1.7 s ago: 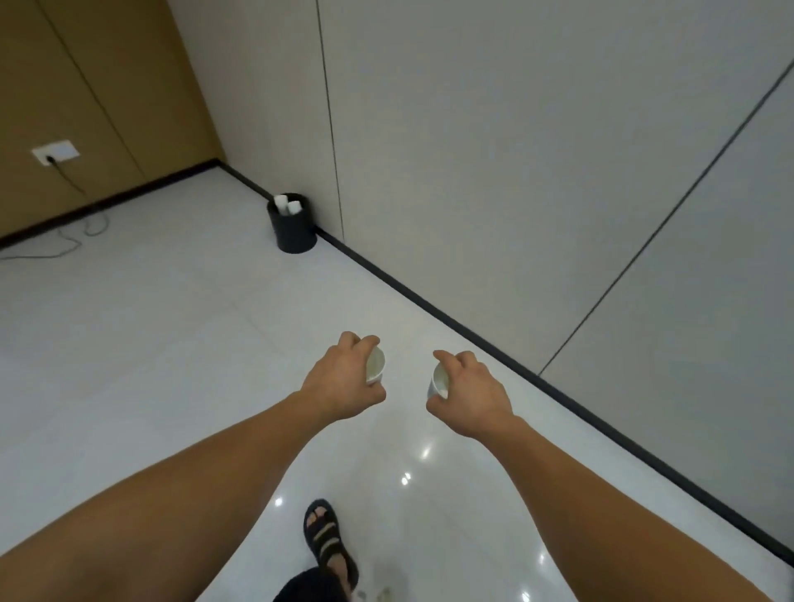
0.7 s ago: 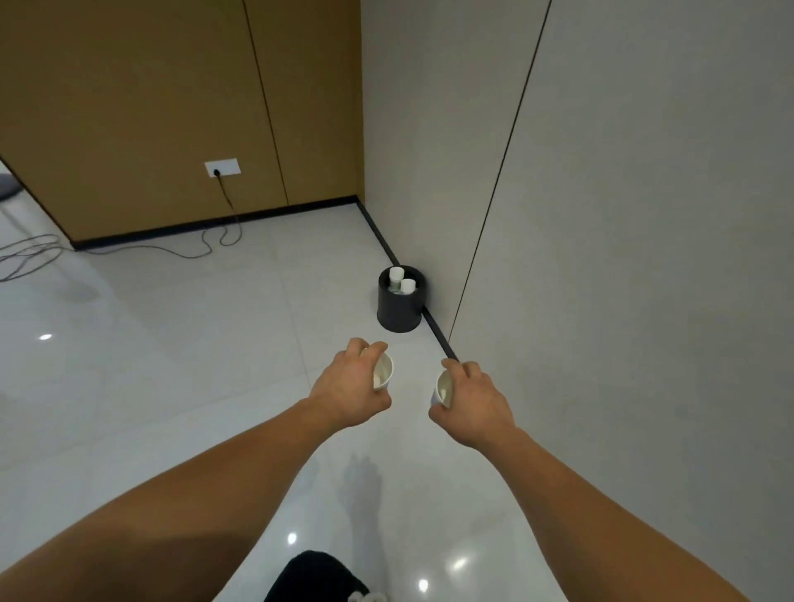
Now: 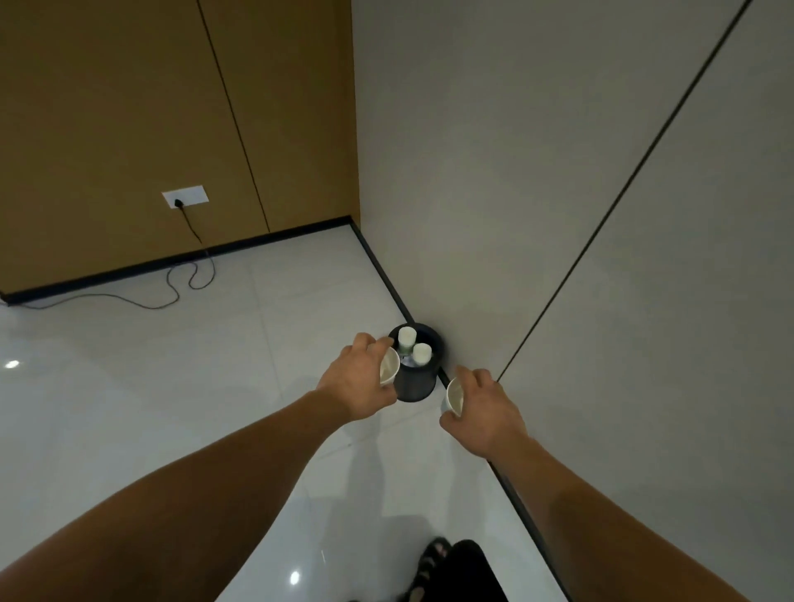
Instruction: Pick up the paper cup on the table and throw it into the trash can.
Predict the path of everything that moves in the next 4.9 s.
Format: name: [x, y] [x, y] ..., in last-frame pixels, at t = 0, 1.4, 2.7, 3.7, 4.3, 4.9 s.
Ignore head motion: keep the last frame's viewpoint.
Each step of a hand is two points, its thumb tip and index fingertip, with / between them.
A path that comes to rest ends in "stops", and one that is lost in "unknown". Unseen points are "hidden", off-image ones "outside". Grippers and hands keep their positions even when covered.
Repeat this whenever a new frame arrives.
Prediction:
white paper cup: [388, 366] [415, 316] hidden hidden hidden hidden
white paper cup: [454, 397] [426, 327] [417, 276] hidden hidden hidden
left hand: [395, 387]/[390, 336] [415, 325]/[422, 307] [416, 278]/[426, 257] [393, 488]/[470, 503] outside unknown
right hand: [443, 411]/[456, 365] [418, 327]/[434, 319] [417, 284]/[446, 268] [350, 527]/outside unknown

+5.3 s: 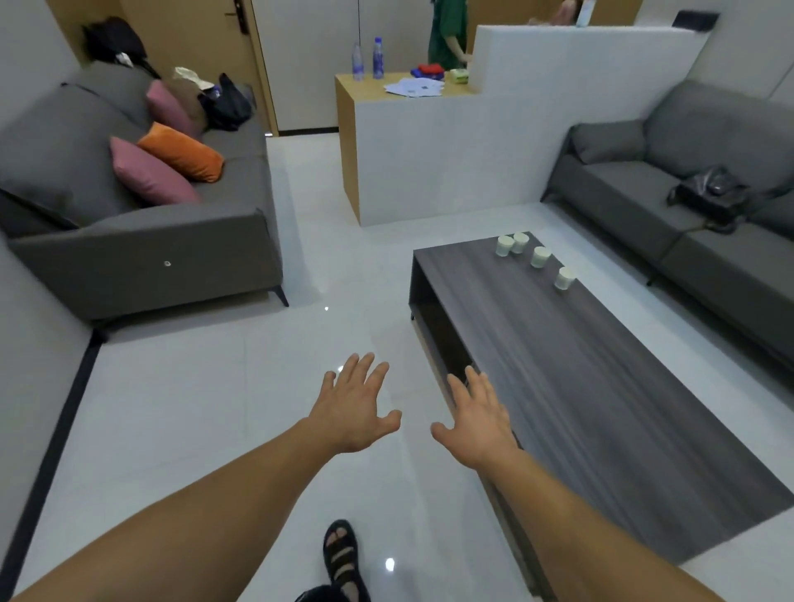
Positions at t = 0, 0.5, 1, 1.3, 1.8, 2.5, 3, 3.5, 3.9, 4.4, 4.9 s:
white paper cup: [564, 278] [564, 278] [564, 278] [564, 278] [564, 278] [553, 276] [515, 254] [513, 236] [539, 207] [579, 229] [499, 359]
white paper cup: [540, 257] [540, 257] [540, 257] [540, 257] [540, 257] [540, 257] [540, 257] [532, 247] [553, 225] [555, 256] [424, 385]
left hand: [400, 407]/[384, 357] [429, 266]/[425, 238] [477, 213]/[476, 194] [497, 209]/[501, 194] [525, 224]/[537, 217] [531, 262]/[539, 254] [514, 253]/[522, 245] [512, 235]/[516, 228] [532, 208]/[549, 197] [563, 223]/[599, 218] [473, 334]/[520, 355]
right hand: [432, 419]/[454, 370] [451, 293]/[474, 268] [490, 235]/[509, 222] [510, 227]/[530, 220] [537, 239]/[559, 239] [549, 272]/[561, 269] [538, 244]/[553, 243] [529, 242]/[540, 238] [547, 219]/[565, 216] [549, 243]/[576, 248] [427, 362]/[442, 392]

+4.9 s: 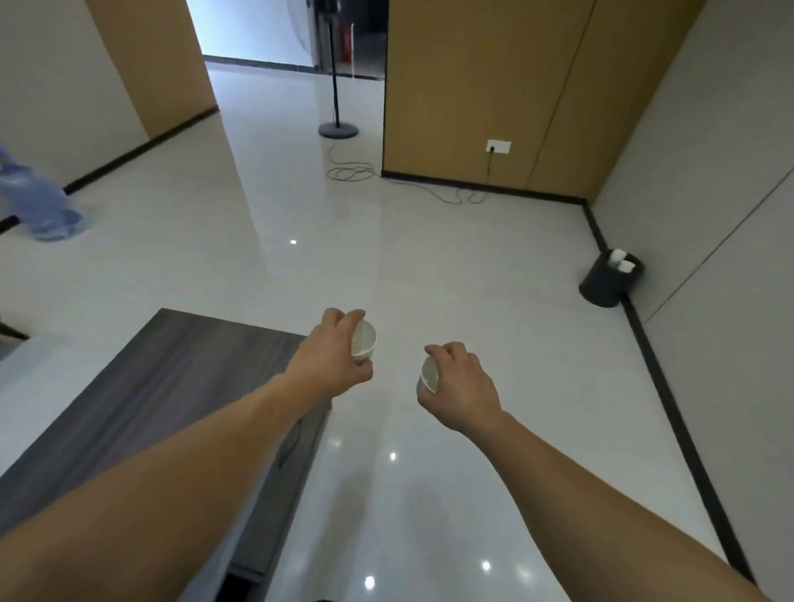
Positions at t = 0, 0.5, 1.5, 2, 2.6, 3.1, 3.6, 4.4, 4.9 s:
white paper cup: [362, 340] [490, 276] [625, 195] [661, 165] [674, 167] [647, 213] [626, 263] [617, 264] [617, 264]
white paper cup: [428, 376] [541, 307] [667, 208] [688, 178] [696, 176] [662, 217] [629, 264] [634, 259] [634, 259]
left hand: [371, 361]/[361, 310] [499, 283]/[494, 250] [636, 194]/[636, 175] [669, 162]/[673, 146] [682, 161]/[684, 150] [652, 206]/[657, 199] [630, 258]/[636, 250] [653, 212]/[654, 205] [680, 163]/[692, 156]
right hand: [419, 382]/[428, 344] [534, 308]/[545, 285] [661, 209]/[673, 197] [683, 178]/[694, 170] [692, 175]/[701, 171] [656, 213]/[665, 213] [626, 260]/[632, 262] [645, 219]/[661, 216] [676, 173]/[703, 169]

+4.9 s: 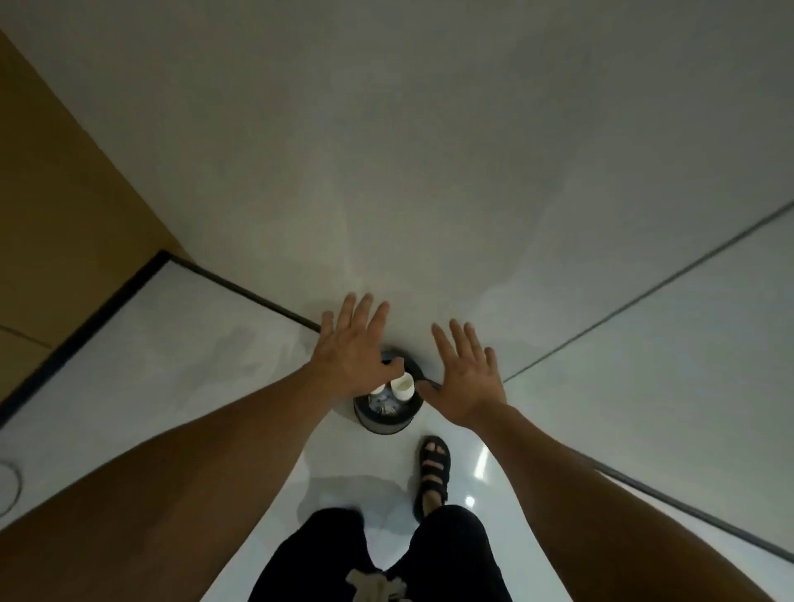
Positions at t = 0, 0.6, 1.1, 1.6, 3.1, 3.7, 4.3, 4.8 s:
left hand: [403, 358]/[384, 296] outside unknown
right hand: [417, 376]/[440, 318] outside unknown

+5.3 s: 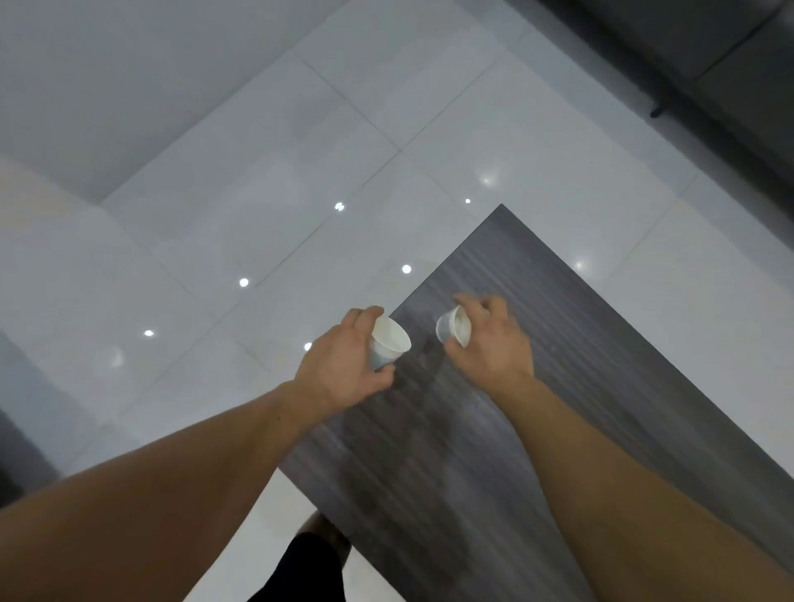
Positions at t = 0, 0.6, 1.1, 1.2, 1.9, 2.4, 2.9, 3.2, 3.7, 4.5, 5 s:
white paper cup: [388, 343] outside hidden hidden hidden hidden hidden hidden hidden outside outside
white paper cup: [454, 326] [287, 553] hidden hidden hidden hidden hidden hidden hidden outside outside
left hand: [394, 366]/[379, 306] outside unknown
right hand: [450, 337]/[459, 296] outside/[248, 498] unknown

